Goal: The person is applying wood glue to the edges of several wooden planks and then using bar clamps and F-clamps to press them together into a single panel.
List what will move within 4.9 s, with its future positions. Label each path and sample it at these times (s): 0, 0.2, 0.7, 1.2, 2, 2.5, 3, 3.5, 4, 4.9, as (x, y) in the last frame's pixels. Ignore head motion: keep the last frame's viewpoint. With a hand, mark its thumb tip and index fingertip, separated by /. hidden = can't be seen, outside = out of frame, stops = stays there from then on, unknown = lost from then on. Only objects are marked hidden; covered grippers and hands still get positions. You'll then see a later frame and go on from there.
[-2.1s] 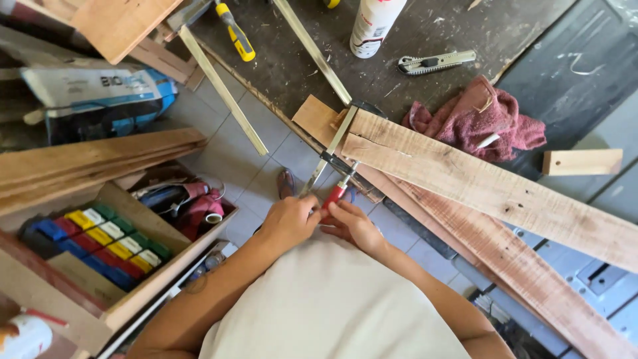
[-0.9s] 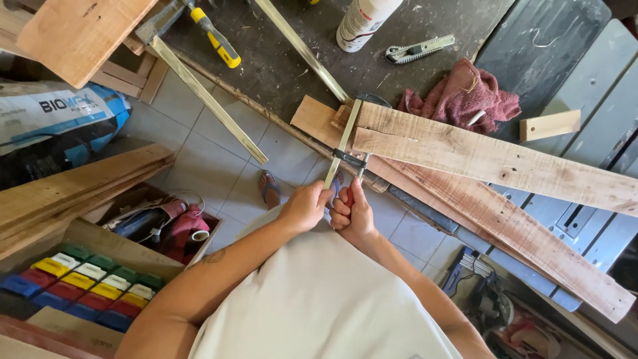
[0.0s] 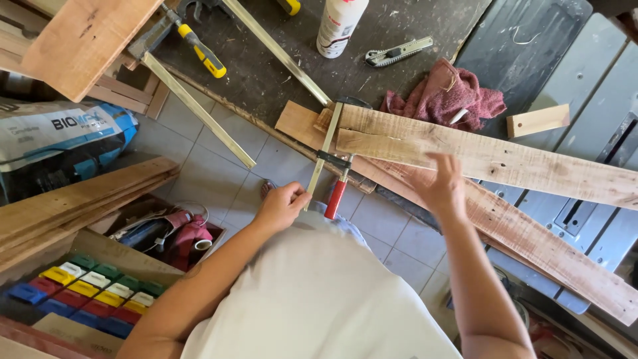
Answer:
small F-clamp with red handle: (328, 158) (329, 158) (332, 163) (333, 162) (338, 170) (333, 167) (326, 163) (331, 158) (330, 164) (328, 162)
pale wooden plank with split end: (492, 161) (498, 162) (503, 165) (526, 168) (482, 159) stops
left hand: (311, 195)/(305, 201) (311, 196)/(306, 200) (309, 201)/(304, 204) (308, 202)/(304, 207) (326, 188)/(322, 188) (305, 199)/(300, 199) (322, 157)/(333, 129) (339, 156)/(360, 117) stops
right hand: (410, 177)/(425, 155) (430, 179)/(447, 126) (439, 181)/(457, 129) (436, 177)/(452, 128) (389, 301)/(385, 292) (367, 251)/(353, 236) (340, 182)/(330, 186) (328, 184)/(324, 200) (330, 195)/(340, 198) (326, 195)/(337, 199)

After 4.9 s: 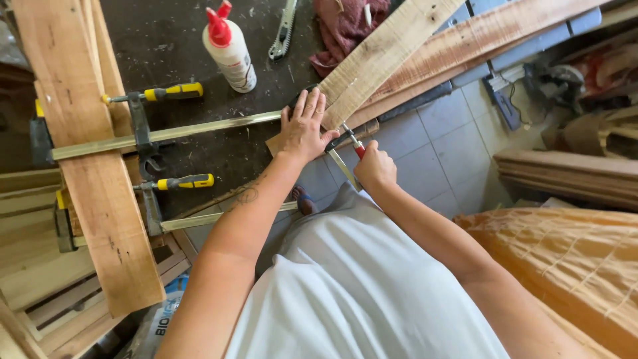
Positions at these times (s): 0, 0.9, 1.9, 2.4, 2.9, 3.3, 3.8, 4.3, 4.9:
small F-clamp with red handle: (336, 145) (335, 141) (332, 136) (335, 135) (336, 135) (342, 129) (345, 131) (350, 128) (344, 130)
left hand: (340, 135)/(323, 97) (338, 134)/(321, 96) (377, 144)/(350, 147) (359, 127)/(359, 152) (363, 128)/(355, 151) (363, 119)/(369, 138) (367, 121)/(373, 141) (371, 116)/(376, 138) (372, 122)/(369, 146)
right hand: (360, 164)/(369, 157) (349, 162)/(357, 159) (361, 109)/(314, 75) (360, 109)/(317, 76) (362, 106)/(318, 72) (364, 105)/(323, 70) (367, 105)/(323, 74) stops

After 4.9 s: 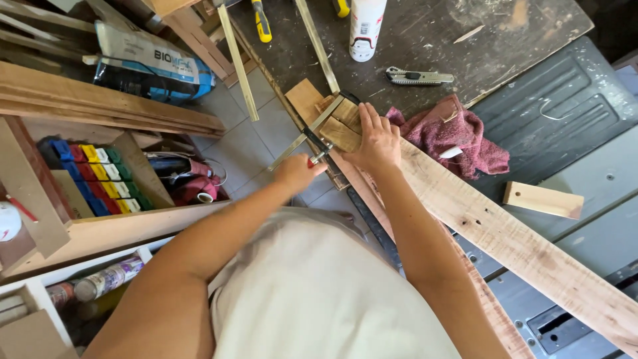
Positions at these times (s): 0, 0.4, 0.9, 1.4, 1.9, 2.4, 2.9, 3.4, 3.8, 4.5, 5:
small F-clamp with red handle: (313, 137) (312, 137) (312, 137) (313, 137) (313, 137) (313, 137) (313, 137) (312, 135) (316, 129) (419, 116) (424, 108)
left hand: (327, 167)/(308, 173) (328, 163)/(315, 175) (326, 163)/(312, 178) (321, 173)/(303, 170) (310, 172)/(299, 175) (304, 170)/(300, 176) (290, 164)/(303, 181) (290, 164)/(294, 172) (290, 153)/(291, 160) (280, 144)/(288, 151) (237, 85)/(236, 91)
right hand: (344, 158)/(361, 104) (343, 157)/(361, 103) (344, 158)/(360, 103) (344, 158)/(361, 103) (344, 157)/(361, 102) (341, 158)/(361, 102) (340, 157)/(360, 101) (361, 106)/(361, 101) (364, 76)/(362, 76) (484, 100)/(475, 106) (462, 111)/(464, 118)

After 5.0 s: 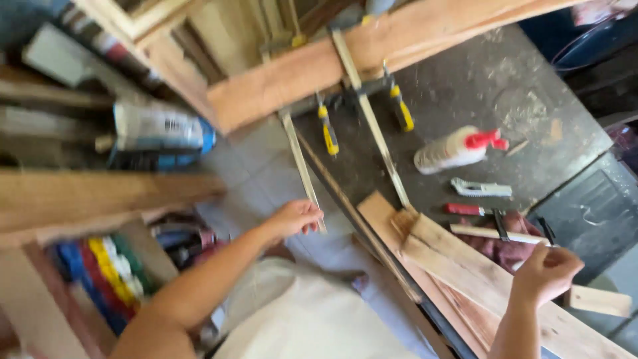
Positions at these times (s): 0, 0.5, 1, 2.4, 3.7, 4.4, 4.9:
long F-clamp with yellow-grey handle: (366, 110) (366, 110) (363, 120) (349, 114) (322, 122) (339, 119) (344, 125)
left hand: (321, 214)/(319, 220) (296, 122)/(295, 124) (341, 27)/(332, 19) (339, 22)/(335, 35) (319, 22)/(311, 35) (337, 19)/(328, 31) (343, 24)/(335, 35)
right hand: (547, 246)/(552, 254) (392, 128)/(406, 124) (387, 109)/(400, 112) (375, 94)/(381, 97) (354, 110)/(373, 110) (402, 114)/(381, 121) (396, 127)/(391, 127)

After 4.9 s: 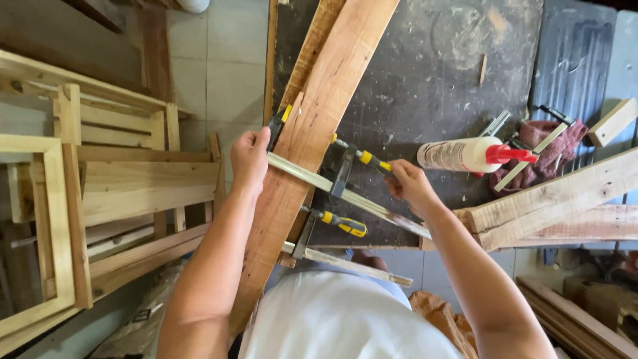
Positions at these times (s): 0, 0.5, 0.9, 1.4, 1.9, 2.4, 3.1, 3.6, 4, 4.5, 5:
long F-clamp with yellow-grey handle: (345, 194) (347, 190) (349, 191) (352, 189) (349, 229) (416, 332) outside outside (497, 350) (480, 316) (480, 311)
left hand: (267, 132)/(268, 146) (280, 132)/(275, 144) (281, 131)/(276, 143) (281, 122)/(281, 135) (271, 156)/(275, 166) (349, 263)/(347, 273) outside (499, 336)/(491, 342) (484, 264)/(476, 274) (468, 223)/(461, 234) (475, 225)/(467, 234)
right hand: (395, 163)/(388, 164) (383, 177)/(393, 163) (383, 175)/(389, 160) (385, 177)/(396, 160) (416, 221)/(425, 198) (491, 301)/(476, 285) outside outside/(548, 351) (558, 353)/(528, 342) (519, 341)/(536, 337) (531, 332)/(510, 321)

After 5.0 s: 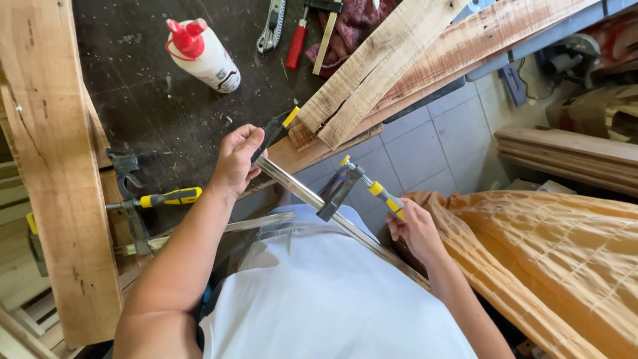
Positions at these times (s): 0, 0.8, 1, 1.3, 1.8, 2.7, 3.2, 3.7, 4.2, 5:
long F-clamp with yellow-grey handle: (329, 211) (340, 202) (334, 193) (335, 187) (337, 182) (337, 177) stops
left hand: (262, 128)/(264, 142) (273, 125)/(275, 139) (268, 116)/(271, 129) (276, 110)/(278, 123) (284, 109)/(284, 123) (287, 108)/(287, 118) (338, 184)/(322, 184) (350, 159)/(347, 165) (340, 153)/(351, 166) (340, 154)/(353, 167)
right hand: (407, 201)/(389, 201) (357, 217)/(350, 205) (339, 203)/(338, 198) (341, 198)/(342, 193) (341, 193)/(344, 190) (340, 186)/(354, 197) (338, 187)/(352, 198) (336, 186)/(346, 194) (351, 193)/(358, 194) (380, 186)/(392, 164)

